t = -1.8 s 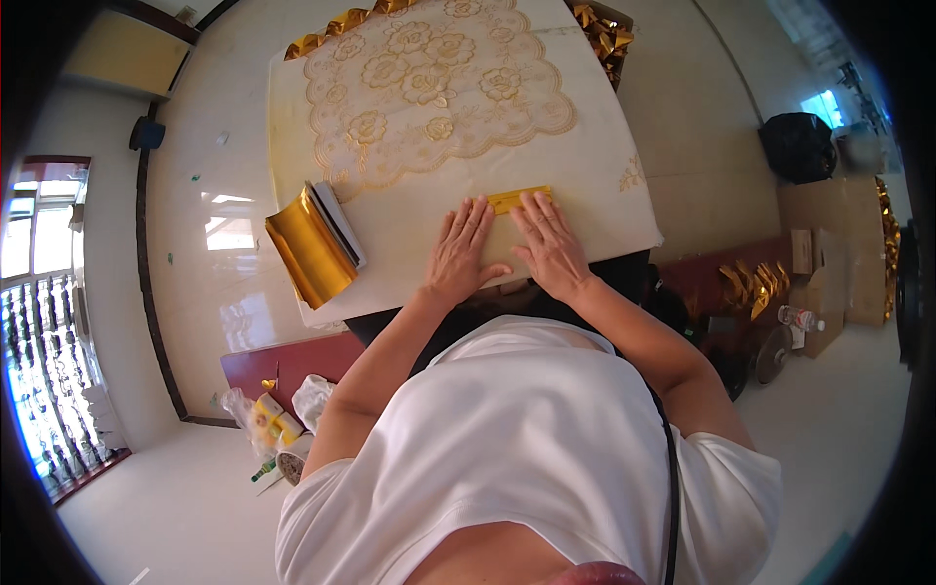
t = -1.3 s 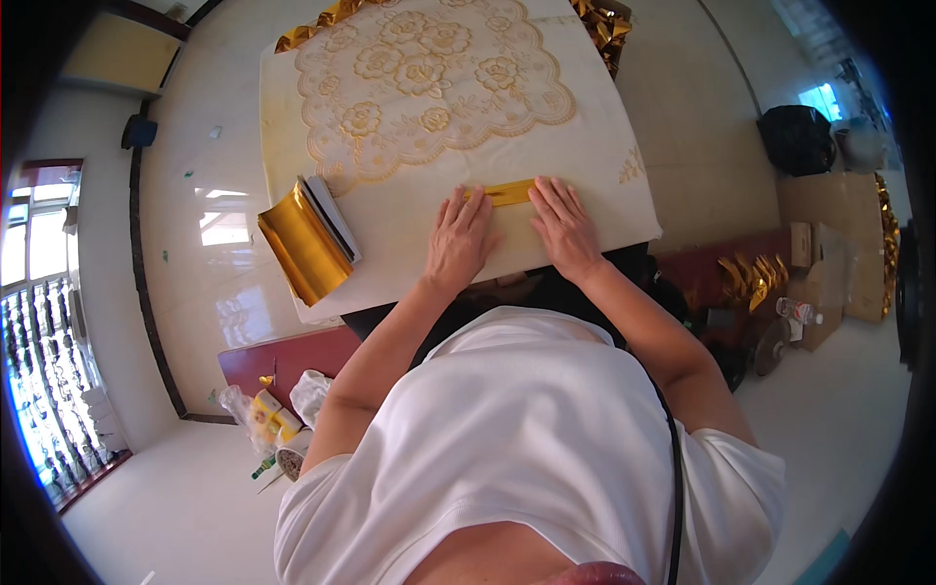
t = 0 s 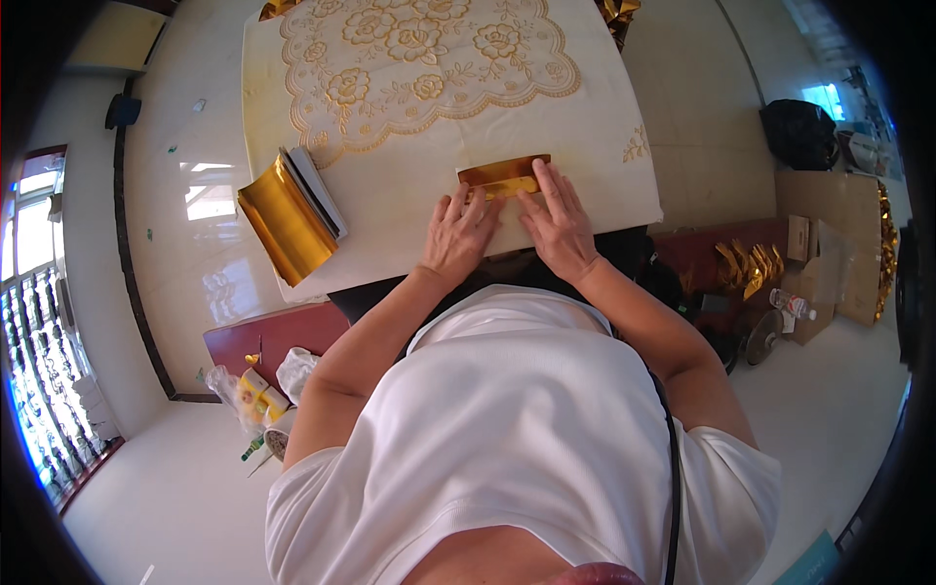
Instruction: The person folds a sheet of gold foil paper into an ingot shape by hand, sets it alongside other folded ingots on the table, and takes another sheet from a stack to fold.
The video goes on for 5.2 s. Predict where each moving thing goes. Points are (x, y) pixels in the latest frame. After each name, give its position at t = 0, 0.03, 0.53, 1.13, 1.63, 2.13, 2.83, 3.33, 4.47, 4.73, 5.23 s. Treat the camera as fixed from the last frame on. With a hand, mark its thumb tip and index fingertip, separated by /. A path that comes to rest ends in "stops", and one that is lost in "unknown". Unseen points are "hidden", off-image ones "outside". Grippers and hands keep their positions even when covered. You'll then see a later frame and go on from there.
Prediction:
left hand: (492, 225)/(501, 197) (493, 225)/(503, 197) (512, 234)/(517, 196) (481, 234)/(483, 202) (472, 231)/(473, 203) (489, 224)/(484, 192) (472, 206)/(471, 187) (471, 184)/(461, 182) (476, 208)/(493, 185) (483, 209)/(492, 177) (497, 206)/(500, 167)
right hand: (525, 219)/(518, 190) (528, 217)/(522, 189) (544, 211)/(542, 188) (553, 208)/(551, 186) (556, 209)/(549, 185) (514, 203)/(505, 181) (539, 201)/(541, 177) (535, 173)/(548, 171) (511, 202)/(512, 174) (517, 207)/(524, 162) (504, 226)/(512, 171)

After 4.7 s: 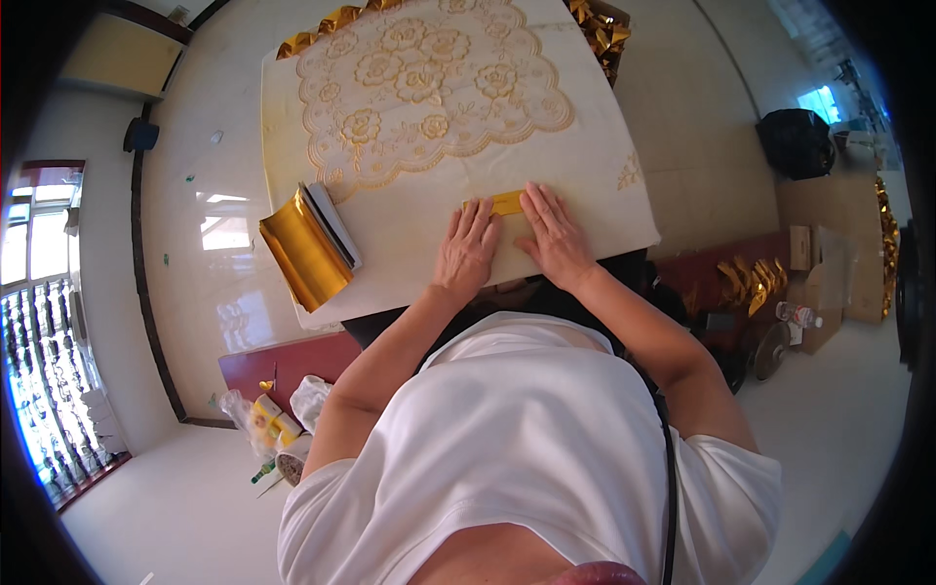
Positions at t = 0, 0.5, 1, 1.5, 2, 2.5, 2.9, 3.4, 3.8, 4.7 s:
gold foil paper sheet: (506, 203) (510, 202) (507, 203) (509, 202) (511, 204) (524, 202) (530, 207) (522, 210) (514, 192) (518, 175)
left hand: (488, 242)/(496, 211) (502, 238)/(503, 201) (501, 248)/(493, 204) (484, 242)/(476, 202) (481, 221)/(493, 207) (480, 221)/(500, 198) (482, 222)/(506, 203) (478, 212)/(496, 194) (494, 197)/(492, 178) (516, 142)/(514, 138)
right hand: (521, 239)/(525, 196) (509, 258)/(515, 205) (512, 249)/(519, 201) (537, 232)/(542, 190) (542, 176)/(541, 163) (523, 154)/(512, 167) (487, 148)/(488, 157) (503, 136)/(501, 147) (524, 124)/(514, 132) (568, 183)/(569, 192)

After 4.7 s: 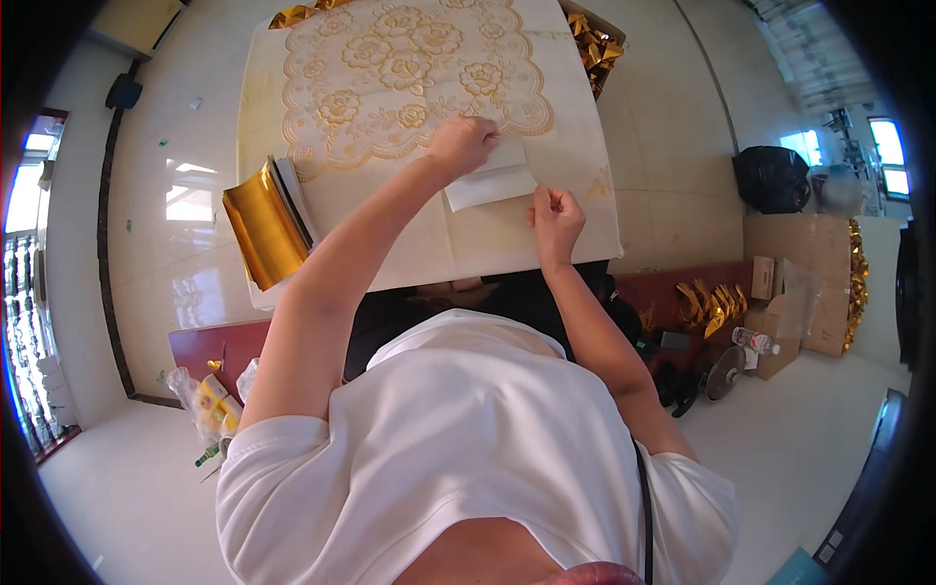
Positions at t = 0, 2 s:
left hand: (492, 141)/(490, 137) (472, 194)/(470, 174)
right hand: (538, 188)/(538, 197) (503, 188)/(504, 162)

